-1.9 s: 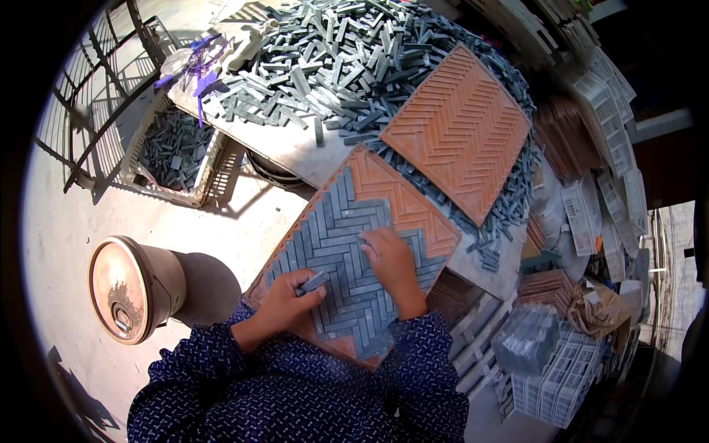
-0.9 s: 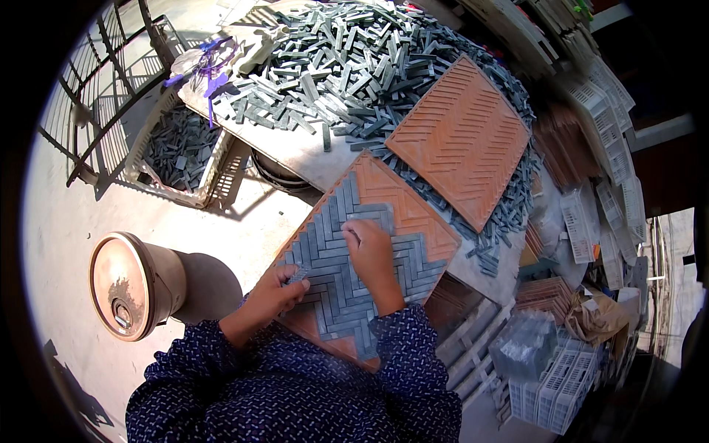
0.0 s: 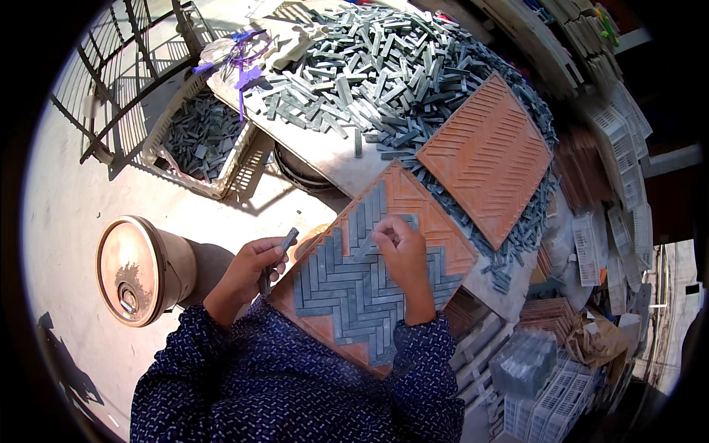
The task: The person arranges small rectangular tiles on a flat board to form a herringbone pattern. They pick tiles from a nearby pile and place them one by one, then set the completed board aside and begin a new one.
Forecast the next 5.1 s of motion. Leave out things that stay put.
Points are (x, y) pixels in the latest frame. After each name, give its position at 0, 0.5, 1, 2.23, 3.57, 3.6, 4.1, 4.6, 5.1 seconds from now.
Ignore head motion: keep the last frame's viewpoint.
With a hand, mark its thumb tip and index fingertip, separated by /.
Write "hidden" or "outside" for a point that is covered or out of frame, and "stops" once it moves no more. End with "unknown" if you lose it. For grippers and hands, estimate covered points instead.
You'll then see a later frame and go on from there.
small handful of gray tiles: (277, 259) (305, 291) (290, 292) (289, 280) (300, 287) (301, 288) (287, 294) (298, 287) (300, 289)
gray rectangular tile: hidden (337, 263) (347, 234) (348, 239) hidden hidden hidden hidden hidden
gray rectangular tile: hidden hidden hidden hidden (371, 289) (372, 288) (345, 282) (331, 284) (335, 285)
left hand: (282, 249)/(293, 246) (323, 272)/(330, 269) (303, 258)/(313, 262) (291, 255)/(303, 248) (302, 278)/(322, 246) (305, 280)/(325, 247) (297, 273)/(314, 241) (303, 277)/(313, 267) (313, 280)/(321, 278)
right hand: (371, 240)/(375, 233) (347, 260)/(347, 257) (351, 221)/(352, 212) (353, 244)/(355, 233) (380, 294)/(382, 286) (381, 291)/(383, 283) (344, 290)/(340, 276) (347, 288)/(341, 282) (358, 282)/(359, 276)

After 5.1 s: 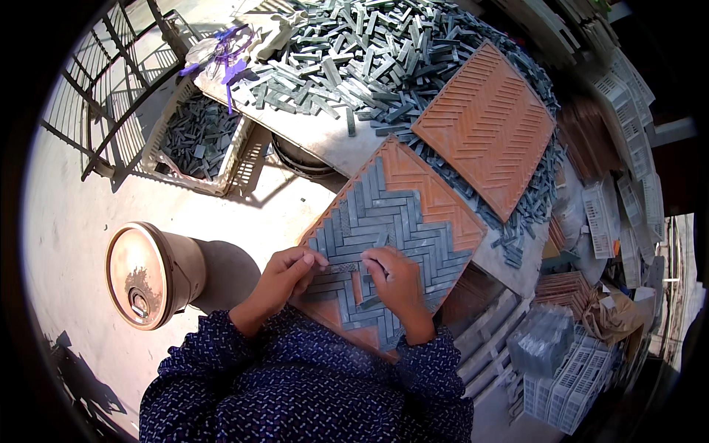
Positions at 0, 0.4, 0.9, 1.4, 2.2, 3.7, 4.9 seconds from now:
small handful of gray tiles: (304, 275) (320, 282) (362, 286) (363, 306) hidden hidden hidden
left hand: (316, 265)/(325, 262) (317, 247)/(343, 239) (308, 245)/(326, 237) (307, 251)/(322, 245) (347, 307)/(357, 298) (332, 309)/(354, 284) (339, 293)/(355, 252)
right hand: (362, 264)/(363, 257) (320, 299)/(327, 279) (374, 294)/(359, 284) (356, 305)/(363, 293) (390, 306)/(392, 293) (386, 254)/(403, 245) (390, 292)/(427, 264)

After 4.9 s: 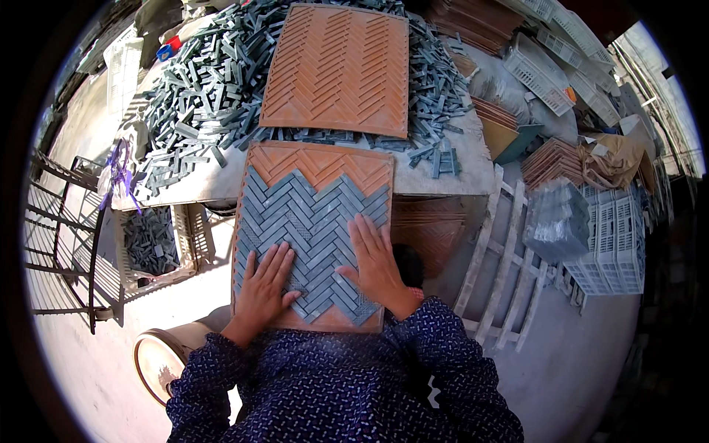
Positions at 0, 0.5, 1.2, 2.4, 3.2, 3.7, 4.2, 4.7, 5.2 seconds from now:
orange mold board with gray herringbone tiles: (312, 233) (311, 241) (262, 248) (262, 253) (271, 252) (266, 251) (266, 251) (268, 245) (260, 248)
left hand: (299, 296)/(288, 253) (219, 301)/(232, 287) (191, 291)/(217, 271) (186, 296)/(205, 279) (205, 311)/(219, 308) (235, 331)/(230, 310) (233, 328)/(238, 322) (216, 292)/(223, 284) (197, 301)/(215, 291)
right hand: (337, 270)/(356, 224) (388, 272)/(369, 269) (377, 232)/(342, 234) (379, 242)/(366, 246) (394, 235)/(391, 232) (378, 228)/(365, 221) (378, 230)/(364, 222) (376, 225)/(365, 219) (371, 231)/(354, 228)

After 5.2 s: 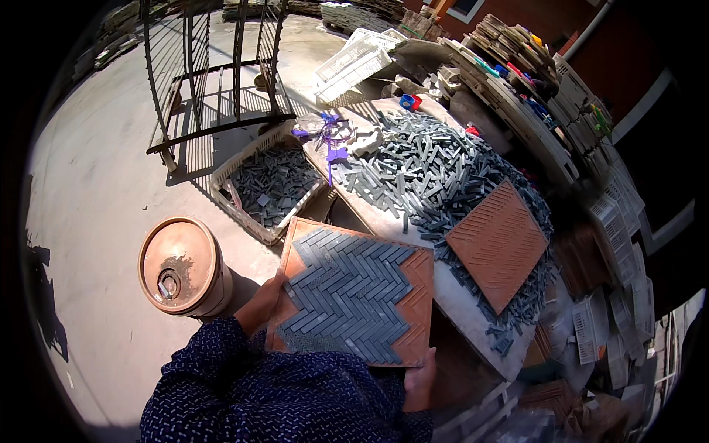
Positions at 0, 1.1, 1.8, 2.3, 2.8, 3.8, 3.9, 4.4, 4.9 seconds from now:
orange mold board with gray herringbone tiles: (352, 292) (176, 275) (182, 273) (182, 270) (175, 266) (178, 262) (182, 253) stops
left hand: (278, 270)/(294, 279) (138, 313)/(153, 299) (141, 309)/(152, 301) (154, 322)/(164, 312) (149, 319)/(160, 317) (143, 311)/(151, 318) (153, 299)/(143, 295) (206, 313)/(184, 286) (196, 306)/(189, 277)
right hand: (435, 348)/(421, 339) (395, 308)/(389, 308) (401, 312)/(394, 312) (403, 313)/(394, 311) (399, 313)/(390, 311) (402, 314)/(392, 313) (404, 315)/(395, 313) (400, 316)/(392, 314) (398, 319)/(389, 316)

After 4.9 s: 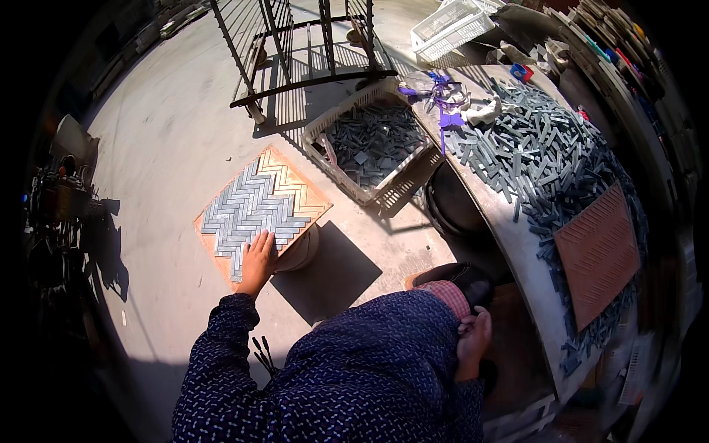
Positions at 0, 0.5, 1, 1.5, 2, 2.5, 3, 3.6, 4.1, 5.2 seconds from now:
orange herringbone mold board: (598, 255) (598, 255) (612, 260) (505, 337) (493, 333) (483, 324) (476, 321) (476, 321) (476, 321) (512, 331)
left hand: (274, 262)/(270, 233) (287, 253)/(283, 221) (377, 260)/(387, 240) (476, 332)/(480, 317) (470, 314)/(474, 308) (471, 303)/(475, 274) (543, 251)/(556, 214) (555, 245)/(561, 224) (554, 245)/(563, 226) (441, 183)/(434, 187)
right hand: (485, 312)/(476, 306) (539, 306)/(534, 293) (598, 294)/(594, 285) (510, 393)/(515, 377) (612, 302)/(612, 298) (513, 389)/(513, 386) (573, 305)/(596, 305) (587, 269)/(594, 267) (563, 279)/(575, 273) (547, 313)/(547, 308)

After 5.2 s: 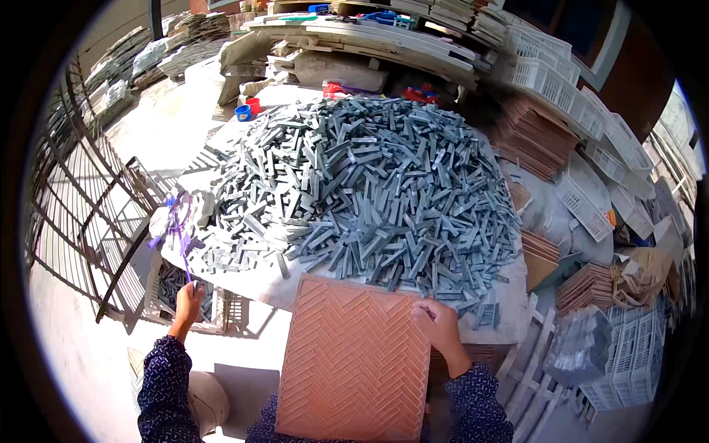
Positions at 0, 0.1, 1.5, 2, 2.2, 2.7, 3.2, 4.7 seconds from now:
orange herringbone mold board: (354, 360) (351, 360) (340, 362) stops
large bunch of loose gray tiles: hidden hidden (348, 244) (341, 256) (335, 265) (343, 301) (341, 310) (336, 357)
left hand: (208, 301)/(208, 308) (184, 283)/(181, 289) (342, 229)/(342, 205) (333, 237)/(335, 218) (329, 244)/(333, 235) (321, 302)/(320, 296) (336, 271)/(338, 256) (337, 322)/(341, 296)
right hand: (378, 306)/(377, 299) (413, 304)/(411, 300) (362, 231)/(382, 216) (343, 239)/(362, 230) (340, 254)/(353, 235) (332, 319)/(351, 286) (342, 267)/(355, 250) (333, 318)/(340, 292)

